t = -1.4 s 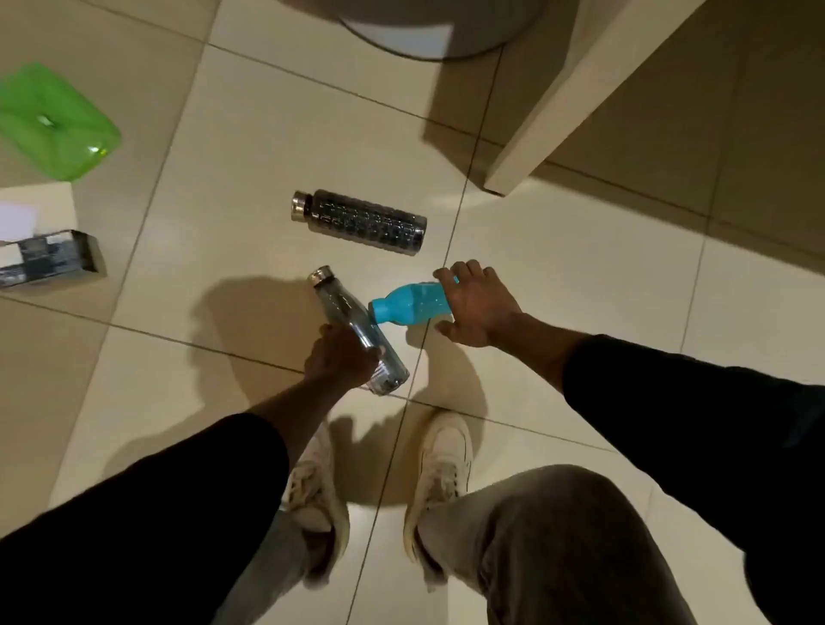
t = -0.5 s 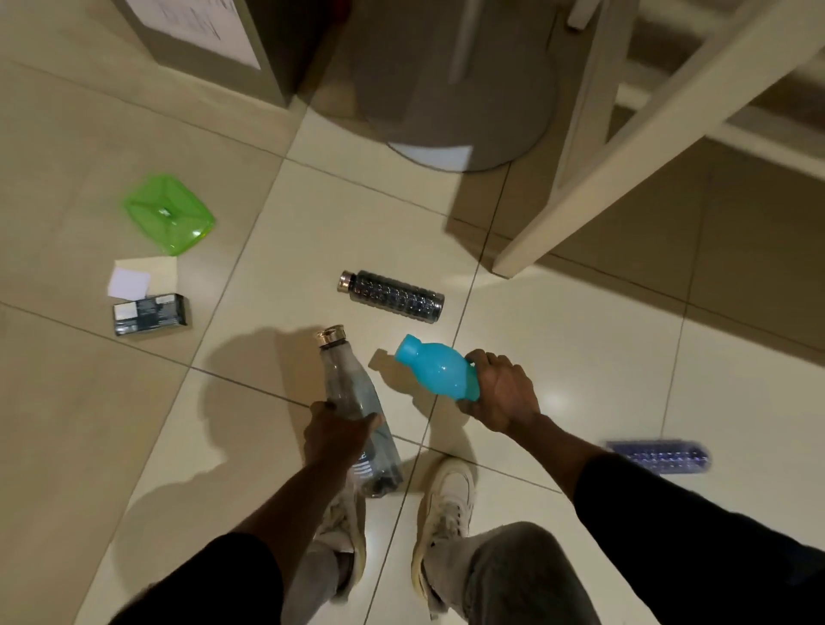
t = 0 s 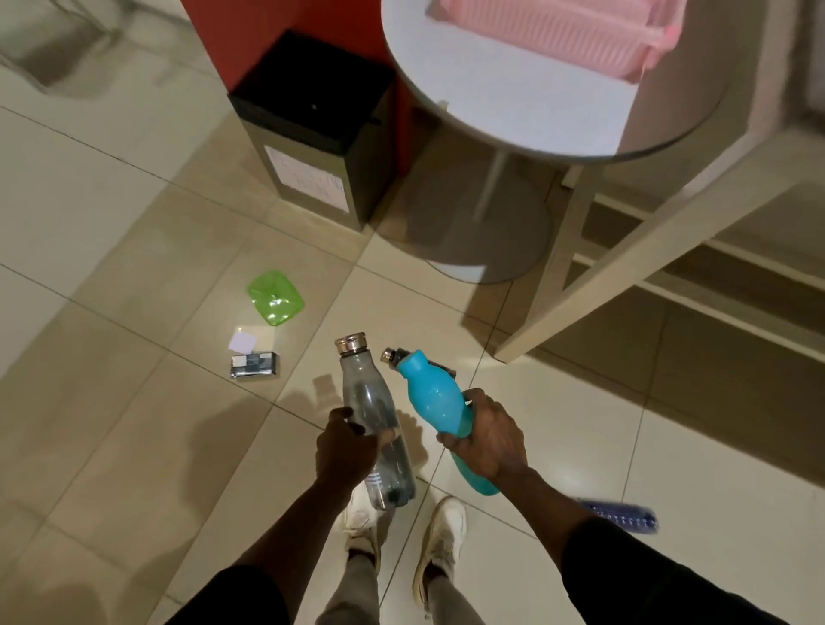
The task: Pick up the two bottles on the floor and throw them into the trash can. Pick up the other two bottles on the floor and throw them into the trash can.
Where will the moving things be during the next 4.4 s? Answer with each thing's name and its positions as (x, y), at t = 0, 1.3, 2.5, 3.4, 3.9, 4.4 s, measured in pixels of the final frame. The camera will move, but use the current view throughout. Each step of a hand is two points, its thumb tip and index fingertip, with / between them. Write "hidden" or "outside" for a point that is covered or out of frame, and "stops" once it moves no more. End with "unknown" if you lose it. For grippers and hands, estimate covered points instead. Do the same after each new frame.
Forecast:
clear grey bottle with steel cap: (376, 423) (167, 111) (281, 31) (290, 53) hidden hidden
turquoise bottle with turquoise cap: (447, 416) (330, 213) (347, 117) (339, 146) (339, 146) hidden
left hand: (393, 430)/(354, 410) (224, 157)/(198, 151) (302, 57)/(293, 79) (283, 167)/(277, 170) (332, 257)/(323, 250) (430, 425)/(418, 405)
right hand: (437, 436)/(462, 401) (268, 150)/(311, 143) (325, 65)/(344, 79) (321, 174)/(333, 176) (363, 281)/(380, 284) (466, 483)/(495, 489)

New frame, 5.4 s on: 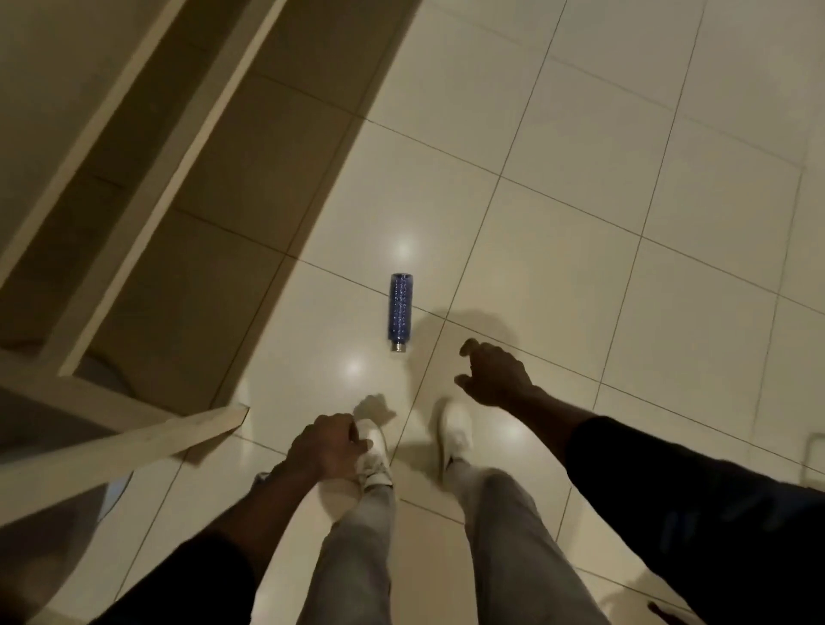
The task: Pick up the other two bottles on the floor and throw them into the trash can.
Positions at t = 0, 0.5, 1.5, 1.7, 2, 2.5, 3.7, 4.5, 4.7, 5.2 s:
purple textured bottle: (401, 311) (401, 311) (432, 322) (441, 334) (421, 356) (335, 416) outside outside outside outside
left hand: (368, 445)/(355, 445) (387, 348)/(377, 353) (382, 386)/(374, 393) (388, 394)/(379, 404) (378, 442)/(370, 457) outside outside outside outside outside
right hand: (456, 377)/(465, 351) (433, 309)/(416, 292) (433, 334)/(420, 308) (440, 348)/(423, 316) (423, 379)/(398, 338) (328, 529)/(286, 479) outside outside outside outside

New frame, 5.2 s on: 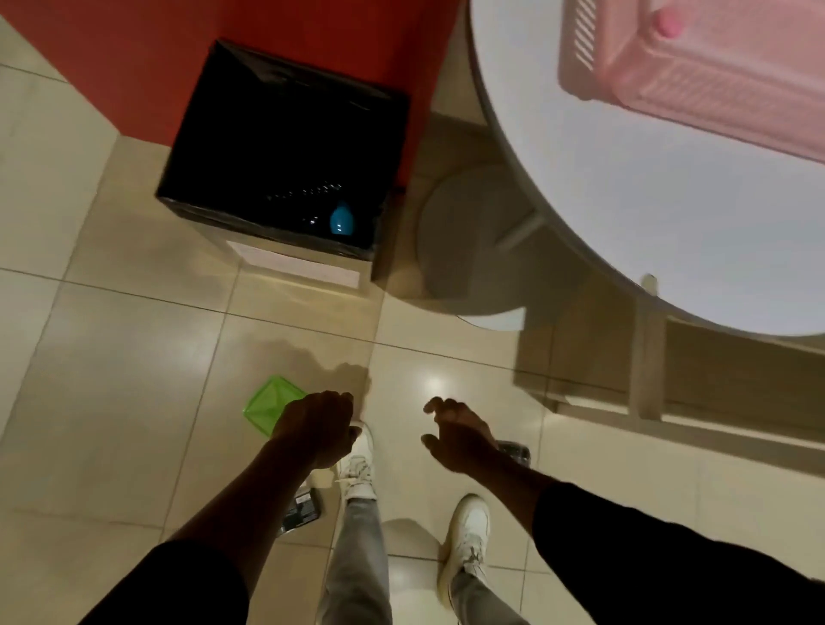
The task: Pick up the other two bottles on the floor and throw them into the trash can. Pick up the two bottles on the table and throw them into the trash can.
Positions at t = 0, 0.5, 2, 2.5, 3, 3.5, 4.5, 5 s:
black textured bottle: (511, 454) (511, 454) (524, 583) (495, 473) (315, 164) (250, 195) hidden hidden
left hand: (362, 423)/(345, 407) (477, 499)/(459, 483) (506, 543)/(486, 511) (427, 498)/(373, 436) (297, 371)/(226, 288) (311, 380)/(250, 301) outside/(665, 485) outside
right hand: (425, 435)/(428, 411) (530, 499)/(527, 468) (501, 616)/(495, 539) (456, 496)/(466, 428) (288, 191)/(318, 120) (329, 235)/(336, 180) (679, 598)/(734, 516) outside

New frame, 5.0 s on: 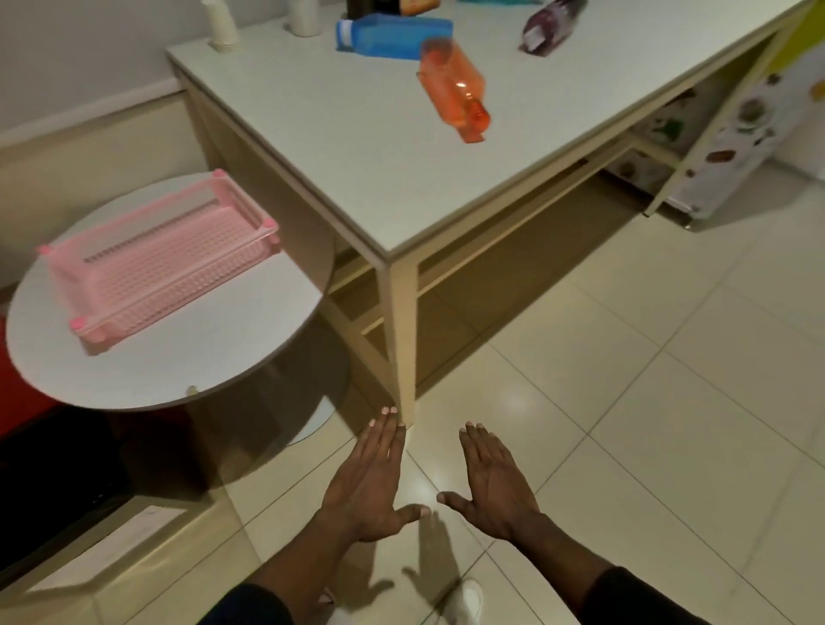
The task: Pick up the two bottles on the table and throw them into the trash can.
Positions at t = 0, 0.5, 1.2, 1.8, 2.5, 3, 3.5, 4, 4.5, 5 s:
orange square bottle: (454, 88) (454, 88) (454, 88) (455, 68) (477, 84) (504, 94) (483, 223) (379, 510) (196, 564) (23, 543)
maroon bottle with white lettering: (552, 24) (552, 24) (552, 24) (561, 21) (536, 41) (511, 68) (466, 153) (369, 377) (242, 451) (118, 445)
left hand: (439, 506)/(402, 424) (573, 398)/(540, 322) (603, 94)/(559, 36) (492, 83)/(450, 54) (495, 71)/(451, 48) (516, 66)/(468, 58) (484, 198)/(430, 210) (374, 460)/(284, 546) (190, 518)/(102, 595) (44, 510)/outside
right hand: (437, 487)/(465, 424) (551, 390)/(577, 345) (626, 118)/(645, 70) outside (539, 7)/(557, 16) (541, 42)/(530, 32) (527, 141)/(476, 114) (424, 389)/(355, 340) (237, 468)/(205, 428) (80, 457)/(88, 425)

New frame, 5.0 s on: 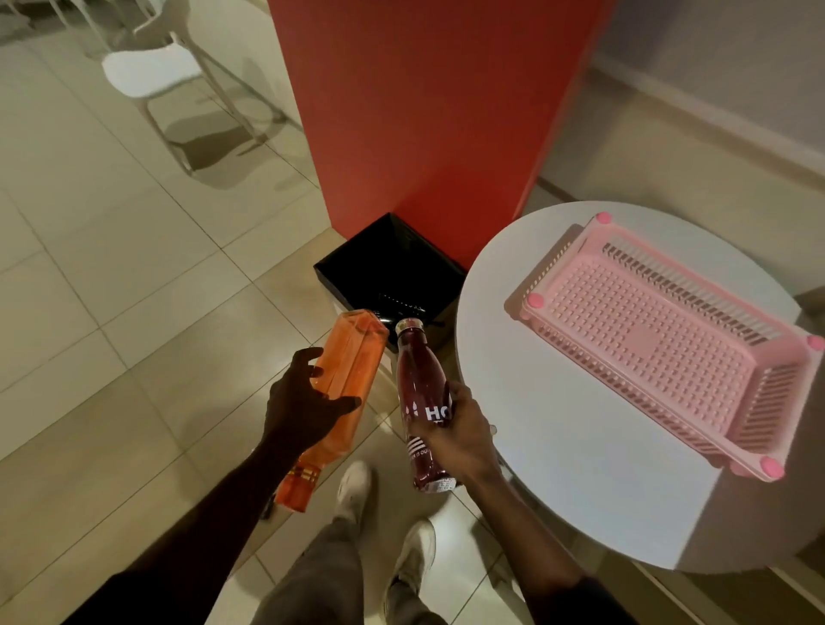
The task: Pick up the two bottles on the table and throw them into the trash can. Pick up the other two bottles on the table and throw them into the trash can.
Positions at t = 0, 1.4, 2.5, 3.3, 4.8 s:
orange square bottle: (334, 402) hidden (372, 307) hidden hidden
left hand: (361, 396)/(318, 351) (373, 280)/(364, 272) (393, 533)/(439, 469) outside unknown
right hand: (404, 418)/(437, 388) (388, 310)/(406, 300) (413, 527)/(468, 526) outside unknown

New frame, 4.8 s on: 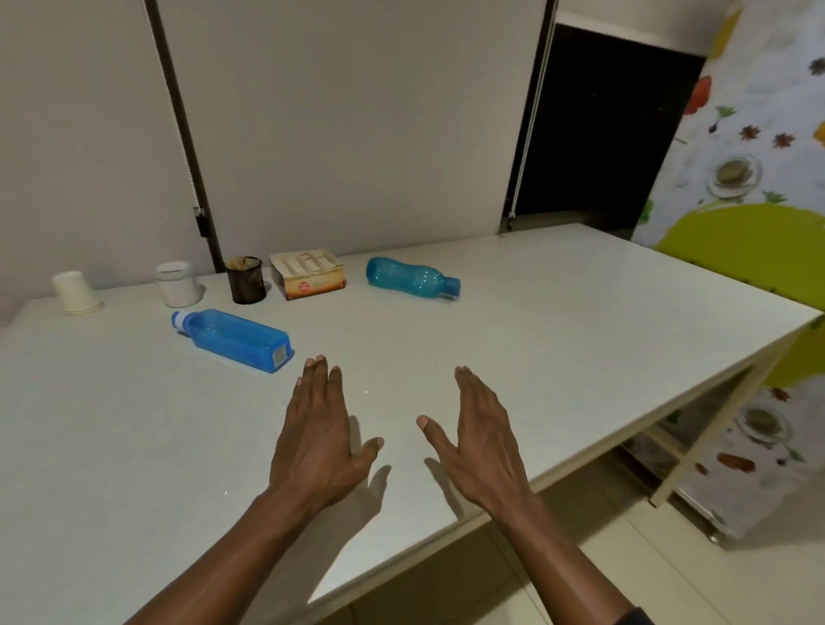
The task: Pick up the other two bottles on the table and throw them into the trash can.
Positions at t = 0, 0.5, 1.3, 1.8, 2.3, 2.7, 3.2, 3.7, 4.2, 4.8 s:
blue square bottle with white cap: (235, 339) (235, 339) (245, 341) (249, 372) (230, 391) (24, 596) hidden hidden hidden hidden
translucent teal bottle with blue cap: (412, 277) (412, 277) (415, 276) (419, 290) (359, 316) (235, 431) outside outside hidden outside
left hand: (386, 426)/(332, 359) (312, 320)/(259, 309) (286, 345)/(234, 327) (280, 374)/(233, 369) (271, 402)/(194, 392) (119, 617)/outside unknown
right hand: (428, 413)/(463, 365) (395, 327)/(420, 298) (401, 287)/(413, 264) (402, 293)/(421, 278) (338, 322)/(348, 294) (191, 451)/(198, 399) outside unknown

